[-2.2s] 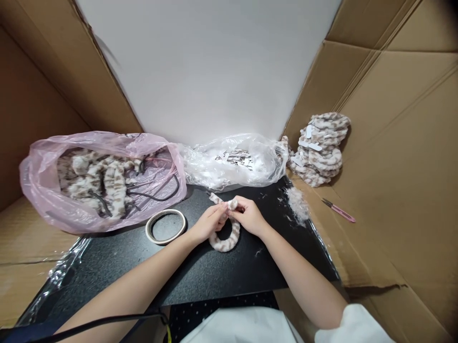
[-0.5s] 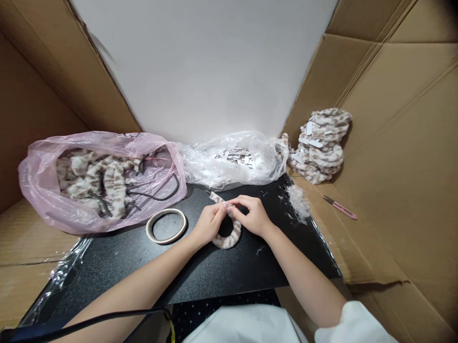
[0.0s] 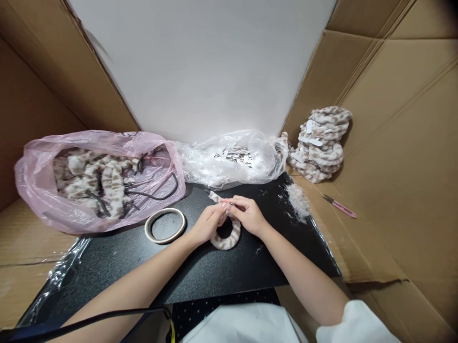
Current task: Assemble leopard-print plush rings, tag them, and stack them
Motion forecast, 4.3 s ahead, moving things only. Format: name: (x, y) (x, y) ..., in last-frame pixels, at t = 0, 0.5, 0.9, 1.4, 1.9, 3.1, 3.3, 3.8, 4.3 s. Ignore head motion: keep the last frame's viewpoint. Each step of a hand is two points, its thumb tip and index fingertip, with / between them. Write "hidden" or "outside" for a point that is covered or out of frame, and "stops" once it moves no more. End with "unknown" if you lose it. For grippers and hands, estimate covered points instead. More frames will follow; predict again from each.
leopard-print plush strip: (226, 243) (225, 237) (227, 232) (270, 202) (200, 212) (198, 191) (200, 188) (185, 181) (203, 192)
left hand: (228, 204)/(222, 218) (233, 204)/(227, 216) (239, 214)/(238, 225) (241, 217)/(236, 231) (167, 165)/(166, 181) (176, 159)/(177, 181) (167, 153)/(171, 166) (137, 164)/(137, 170) (180, 174)/(185, 172)
right hand: (226, 206)/(219, 203) (249, 185)/(243, 182) (259, 175)/(261, 190) (344, 158)/(344, 168) (253, 218)/(247, 229) (207, 225)/(208, 205) (211, 202)/(212, 215) (226, 201)/(230, 213) (241, 191)/(243, 207)

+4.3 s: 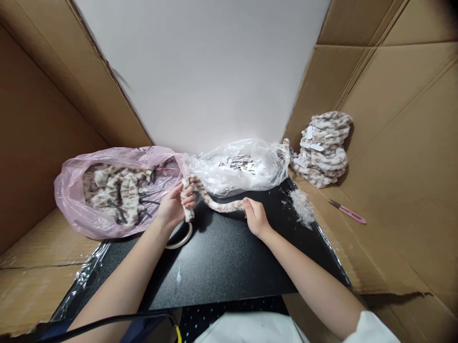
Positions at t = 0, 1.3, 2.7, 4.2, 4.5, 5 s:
leopard-print plush strip: (208, 199) (219, 199) (223, 216) (230, 228) stops
left hand: (187, 183)/(192, 182) (221, 203)/(217, 212) (238, 164)/(237, 160) (232, 214)/(233, 206) (231, 211)/(234, 212) (232, 214)/(232, 216)
right hand: (243, 198)/(246, 213) (222, 225)/(217, 225) (233, 205)/(235, 206) (231, 210)/(235, 211) (232, 209)/(233, 209) (234, 206)/(234, 206)

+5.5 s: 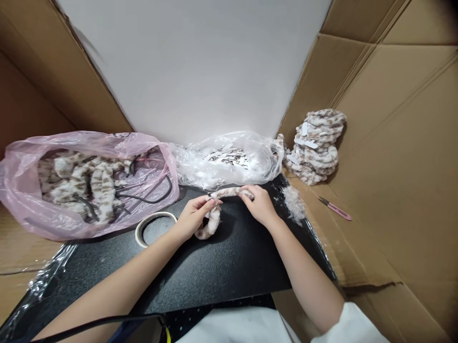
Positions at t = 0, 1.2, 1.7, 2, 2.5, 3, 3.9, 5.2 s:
leopard-print plush strip: (213, 213) (216, 224) (216, 222) (214, 220) stops
small white tag: (214, 202) (225, 235) (226, 228) (223, 225) (223, 229) (224, 229) (222, 227) (221, 226)
left hand: (216, 200)/(220, 205) (229, 218)/(227, 229) (223, 211)/(225, 221) (222, 208)/(223, 218) (224, 213)/(225, 223) (225, 214)/(226, 225) (225, 211)/(226, 221) (225, 210)/(225, 220)
right hand: (241, 195)/(238, 193) (226, 204)/(228, 208) (225, 207)/(224, 217) (229, 204)/(223, 207) (229, 202)/(227, 200) (224, 209)/(225, 209) (234, 196)/(232, 198) (297, 175)/(294, 176)

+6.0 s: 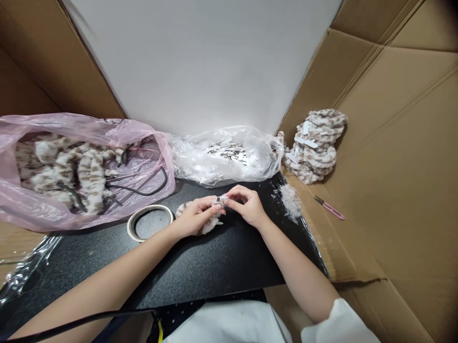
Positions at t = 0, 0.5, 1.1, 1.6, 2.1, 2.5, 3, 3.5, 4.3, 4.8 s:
leopard-print plush strip: (210, 219) (209, 220) (209, 220) (208, 219) (209, 220) (209, 220) (208, 219) (209, 220) (208, 219) (205, 211)
left hand: (223, 206)/(222, 216) (223, 207)/(221, 218) (223, 206)/(222, 215) (222, 205)/(223, 213) (223, 206)/(223, 214) (223, 205)/(224, 213) (223, 204)/(223, 213) (223, 205)/(223, 213) (222, 204)/(221, 212) (214, 192)/(213, 199)
right hand: (223, 201)/(223, 200) (220, 206)/(221, 206) (223, 208)/(219, 209) (225, 202)/(225, 204) (225, 203)/(224, 205) (246, 183)/(244, 184) (276, 176)/(278, 170) (226, 200)/(226, 204) (293, 176)/(293, 175) (220, 233)/(218, 211)

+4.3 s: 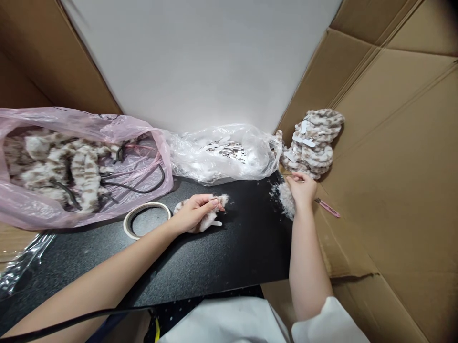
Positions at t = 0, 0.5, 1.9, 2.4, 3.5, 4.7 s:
leopard-print plush strip: (207, 216) (204, 209) (205, 218) (205, 218) (196, 194) (214, 223)
small white tag: (216, 223) (212, 216) (215, 225) (215, 226) (121, 186) (199, 213)
left hand: (221, 201)/(220, 210) (212, 189)/(212, 197) (218, 199)/(218, 210) (218, 200)/(219, 209) (109, 142)/(113, 151) (214, 191)/(213, 202)
right hand: (291, 175)/(290, 174) (219, 231)/(217, 209) (222, 199)/(223, 199) (224, 200)/(222, 199) (263, 173)/(265, 187) (214, 188)/(206, 188)

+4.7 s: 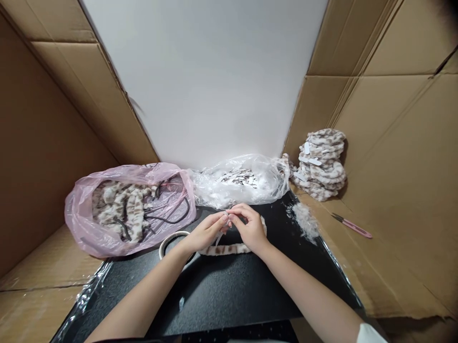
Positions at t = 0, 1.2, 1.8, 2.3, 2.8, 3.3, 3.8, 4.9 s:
leopard-print plush strip: (233, 248) (203, 228) (223, 240) (230, 234) (233, 235) (232, 234) (226, 236) (231, 245)
small white tag: (219, 238) (166, 214) (213, 231) (234, 236) hidden hidden hidden hidden
left hand: (230, 217)/(231, 227) (150, 187)/(152, 192) (222, 212)/(227, 216) (223, 229)/(224, 216) (233, 226)/(230, 230) (231, 226)/(224, 238) (226, 220)/(221, 239) (229, 224)/(227, 224)
right hand: (230, 214)/(223, 215) (230, 240)/(237, 250) (234, 221)/(232, 216) (231, 218)/(233, 218) (232, 219)/(236, 220) (236, 220)/(239, 219) (231, 230)/(224, 231) (229, 227)/(227, 226)

